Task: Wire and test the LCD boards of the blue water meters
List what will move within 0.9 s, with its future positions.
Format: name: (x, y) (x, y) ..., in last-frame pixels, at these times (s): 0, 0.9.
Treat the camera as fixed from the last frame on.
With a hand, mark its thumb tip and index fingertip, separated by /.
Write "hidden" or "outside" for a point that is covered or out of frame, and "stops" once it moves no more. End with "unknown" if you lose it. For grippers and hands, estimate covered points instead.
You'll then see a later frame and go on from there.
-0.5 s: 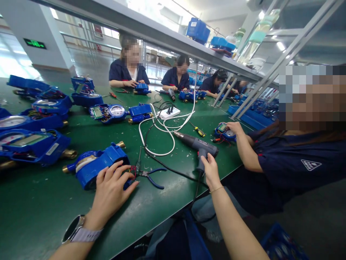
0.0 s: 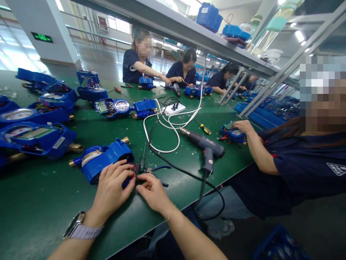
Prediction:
right hand: (136, 187)/(135, 179) (138, 177)/(136, 177)

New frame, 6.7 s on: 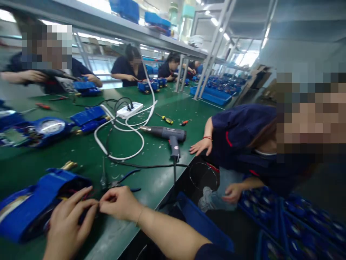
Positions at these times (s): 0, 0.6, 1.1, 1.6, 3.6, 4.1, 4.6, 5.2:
blue water meter with loose wires: (41, 202) (37, 202) (38, 202) (38, 202) hidden hidden (61, 190) (52, 194)
blue-handled cutting pliers: (123, 181) (123, 181) (123, 181) (123, 181) hidden hidden (134, 165) (141, 160)
left hand: (98, 206)/(98, 202) (93, 204)/(99, 203) stops
right hand: (98, 207)/(99, 206) (97, 202)/(104, 205) stops

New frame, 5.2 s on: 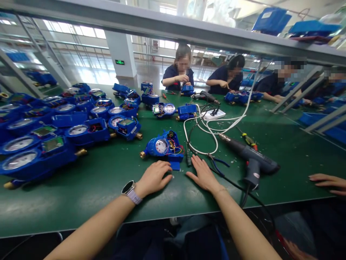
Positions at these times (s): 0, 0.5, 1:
left hand: (171, 176)/(172, 172) (178, 170)/(181, 163) (165, 173)/(165, 159)
right hand: (187, 173)/(191, 158) (177, 198)/(183, 171) (156, 189)/(165, 164)

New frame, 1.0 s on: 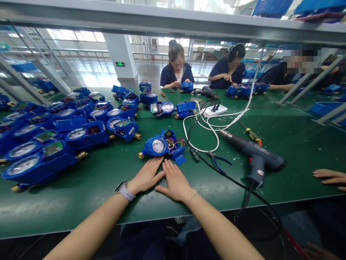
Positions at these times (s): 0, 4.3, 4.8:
left hand: (164, 173)/(164, 159) (149, 102)/(147, 103) (161, 99)/(160, 100)
right hand: (154, 190)/(163, 164) (185, 131)/(185, 128) (187, 102)/(182, 112)

